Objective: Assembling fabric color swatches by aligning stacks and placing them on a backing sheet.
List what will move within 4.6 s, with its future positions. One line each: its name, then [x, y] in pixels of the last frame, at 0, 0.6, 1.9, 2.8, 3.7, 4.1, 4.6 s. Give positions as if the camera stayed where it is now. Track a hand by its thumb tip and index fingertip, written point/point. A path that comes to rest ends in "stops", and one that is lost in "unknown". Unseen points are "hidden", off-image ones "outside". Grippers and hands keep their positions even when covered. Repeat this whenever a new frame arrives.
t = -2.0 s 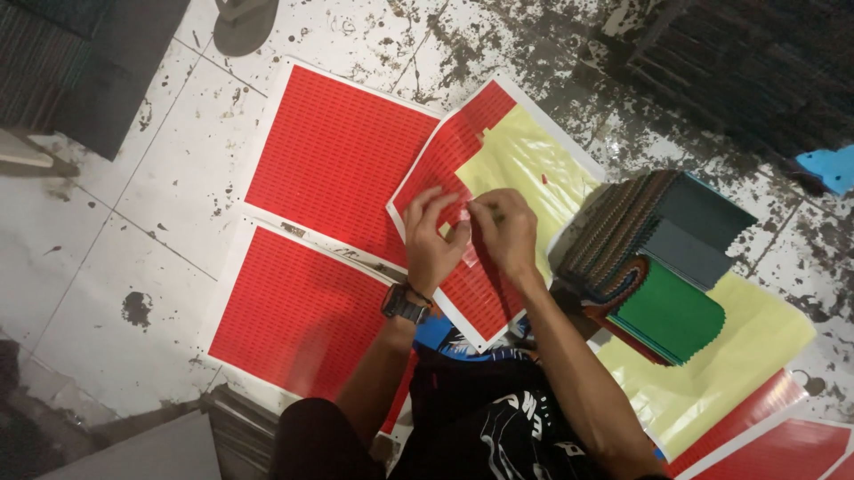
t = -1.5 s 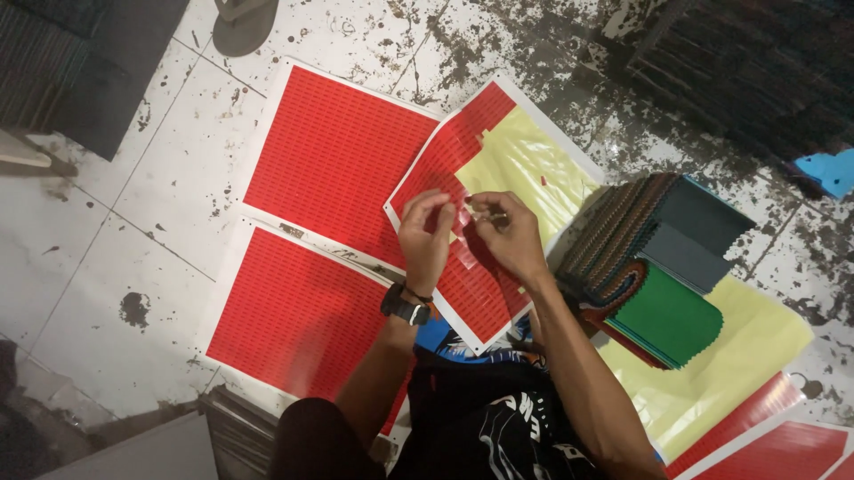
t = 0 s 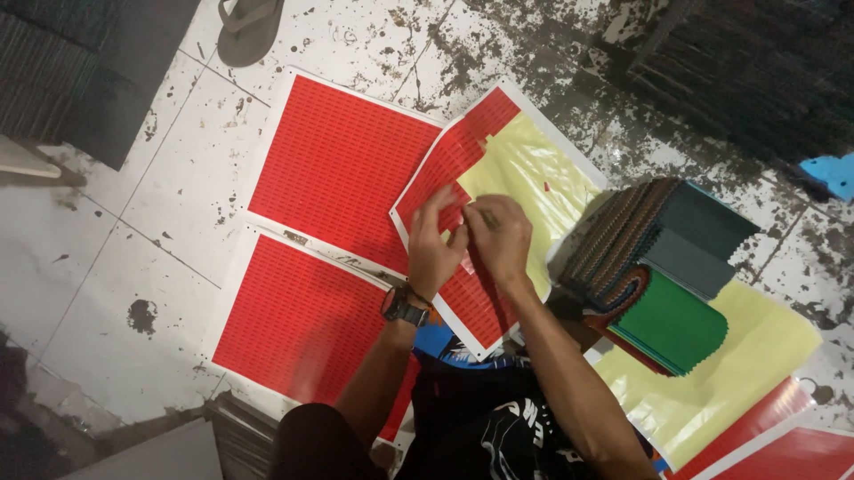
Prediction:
partly peeled red sticker sheet with yellow backing: [499, 213] [501, 212] [500, 211] [508, 214] [508, 214] [511, 216] [517, 218]
left hand: [464, 226]/[453, 187] [466, 222]/[436, 175] [462, 210]/[407, 169] [439, 189]/[395, 162] [419, 175]/[396, 152] [449, 190]/[415, 162] [459, 208]/[427, 163]
right hand: [467, 210]/[470, 208] [465, 213]/[479, 198] [461, 215]/[468, 198] [467, 190]/[470, 192] [453, 210]/[454, 211] [455, 198]/[474, 181] [467, 192]/[471, 196]

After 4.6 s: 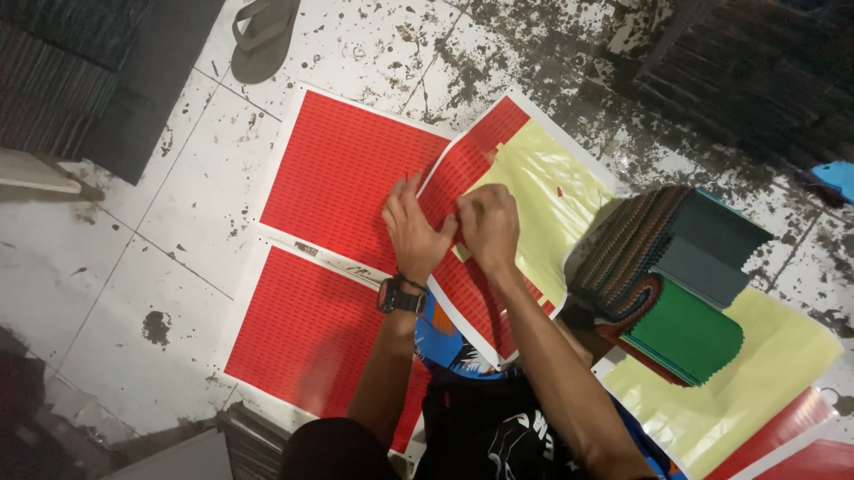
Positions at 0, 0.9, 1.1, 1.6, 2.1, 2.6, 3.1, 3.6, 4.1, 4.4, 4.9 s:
multicolored fabric swatch book: [690, 285] [690, 285] [690, 285] [690, 285] [690, 285] [664, 279] [672, 279] [668, 280] [668, 280] [658, 280] [659, 280]
partly peeled red sticker sheet with yellow backing: [511, 227] [485, 233] stops
small red label sticker: hidden [624, 206] [674, 228] [699, 216] [664, 195] hidden hidden hidden hidden hidden hidden
small red label sticker: hidden hidden hidden hidden hidden hidden hidden [670, 211] [660, 195] [658, 195] [668, 194]
left hand: [454, 219]/[421, 176] [596, 194]/[622, 203] [658, 204]/[668, 223] [657, 216]/[665, 198] [645, 205]/[652, 199] [640, 207]/[658, 198] [640, 194]/[671, 168] [651, 222]/[690, 189] [625, 207]/[654, 194] [632, 206]/[658, 202] [621, 210]/[648, 198]
right hand: [460, 203]/[465, 206] [658, 223]/[666, 207] [695, 245]/[692, 228] [709, 230]/[702, 224] [676, 204]/[669, 205] [656, 201]/[683, 183] [692, 211]/[701, 217] [676, 230]/[672, 219] [671, 208]/[663, 207] [656, 208]/[658, 204] [675, 209]/[673, 205]

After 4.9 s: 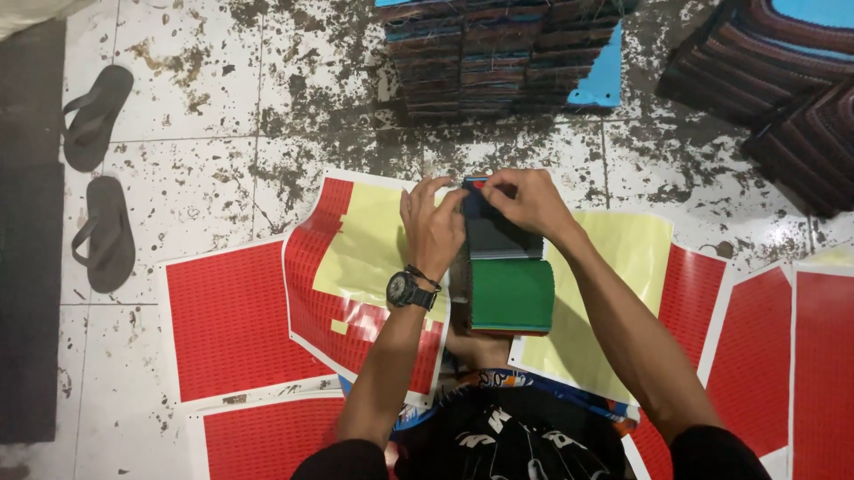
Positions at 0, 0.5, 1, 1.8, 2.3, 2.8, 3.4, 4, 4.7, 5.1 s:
left hand: [453, 212]/[466, 195] [451, 210]/[466, 197] [457, 205]/[478, 191] [449, 197]/[454, 161] [444, 199]/[451, 168] [452, 207]/[469, 187] [456, 208]/[477, 188] [444, 191]/[452, 165] [449, 205]/[469, 195] [458, 205]/[477, 195]
right hand: [488, 194]/[487, 191] [487, 193]/[486, 195] [488, 195]/[492, 193] [500, 240]/[497, 224] [493, 199]/[488, 197] [490, 193]/[488, 195] [502, 190]/[501, 180] [495, 216]/[492, 204] [495, 196]/[491, 195] [491, 199]/[498, 194]

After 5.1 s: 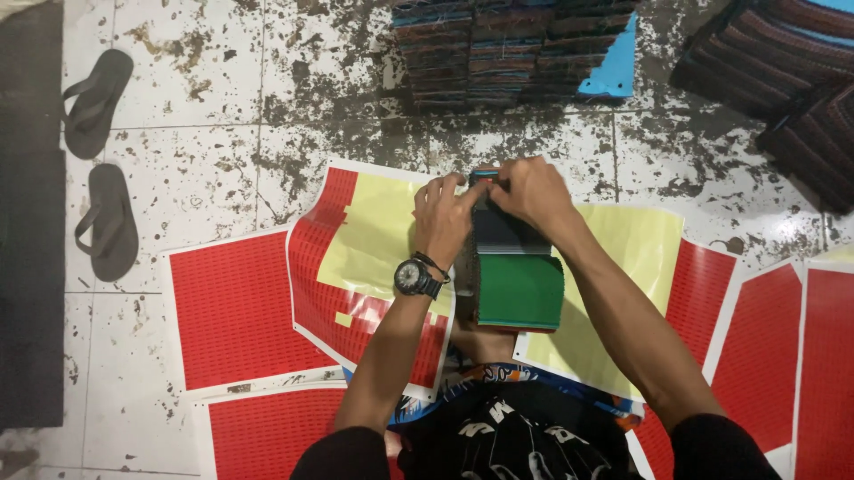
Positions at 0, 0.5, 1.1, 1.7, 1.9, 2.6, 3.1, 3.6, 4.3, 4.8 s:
small red label sticker: hidden hidden [477, 217] [490, 192] [487, 187] [491, 185] hidden hidden hidden hidden
small red label sticker: hidden hidden hidden hidden hidden hidden hidden [474, 215] [487, 185] [489, 187]
left hand: [463, 197]/[483, 187] [452, 191]/[460, 167] [486, 176]/[484, 162] [470, 189]/[467, 180] [475, 201]/[478, 195] [473, 207]/[489, 188] [462, 175]/[468, 159] [457, 166]/[460, 158] [475, 202]/[482, 191] [475, 209]/[485, 191]
right hand: [496, 191]/[503, 186] [508, 181]/[516, 183] [488, 227]/[484, 224] [502, 202]/[501, 200] [501, 198]/[502, 197] [514, 189]/[513, 168] [509, 241]/[508, 234] [488, 224]/[485, 219] [500, 191]/[497, 189] [517, 191]/[516, 168]

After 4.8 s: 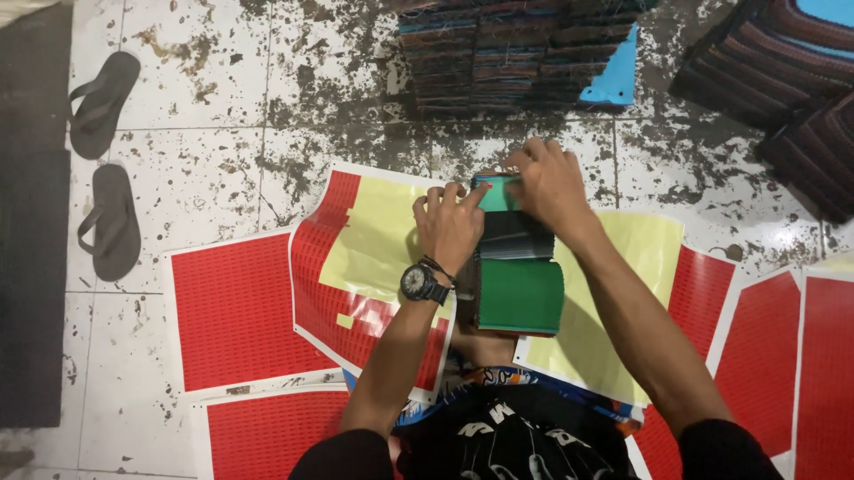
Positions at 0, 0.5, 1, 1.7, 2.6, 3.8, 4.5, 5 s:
multicolored fabric swatch book: [516, 256] [510, 253] [516, 255] [514, 258] [511, 266] [500, 308] [505, 331] [504, 326]
left hand: [473, 207]/[483, 190] [457, 193]/[464, 181] [466, 200]/[470, 194] [471, 189]/[493, 185] [470, 174]/[486, 188] [471, 286]/[501, 267] [482, 297]/[457, 271] [482, 301]/[454, 270]
right hand: [515, 189]/[514, 166] [512, 174]/[519, 184] [506, 176]/[518, 187] [518, 254]/[496, 207] [528, 247]/[523, 229] [522, 306]/[524, 295] [516, 378]/[509, 374] [512, 294]/[531, 269]

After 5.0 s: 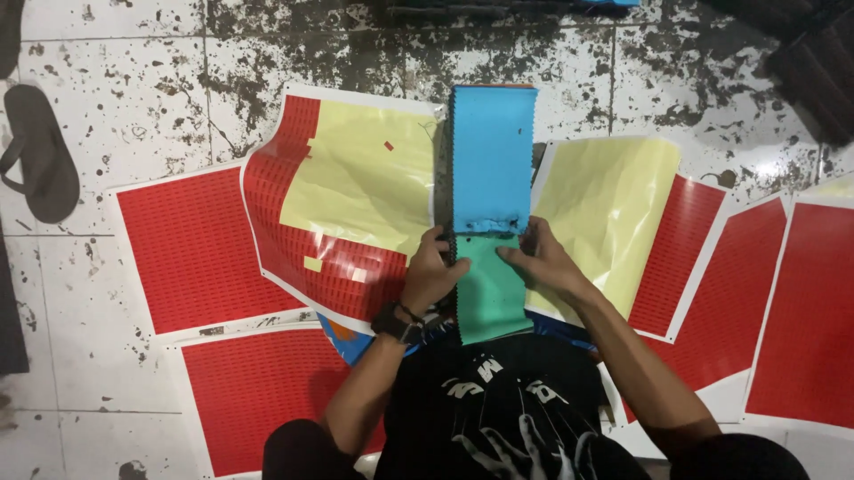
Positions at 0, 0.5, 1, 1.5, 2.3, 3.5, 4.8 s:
multicolored fabric swatch book: [491, 287] [500, 275] [506, 281] [506, 304] [503, 239] [489, 194] [535, 224]
left hand: [468, 261]/[437, 230] [477, 306]/[479, 260] [458, 305]/[460, 289] [437, 253]/[492, 277] [465, 278]/[489, 170] [472, 253]/[427, 216] [508, 286]/[476, 260]
right hand: [499, 253]/[518, 226] [516, 303]/[516, 244] [537, 312]/[531, 278] [505, 396]/[531, 386] [513, 264]/[521, 192] [516, 161]/[515, 117] [570, 210]/[548, 151]

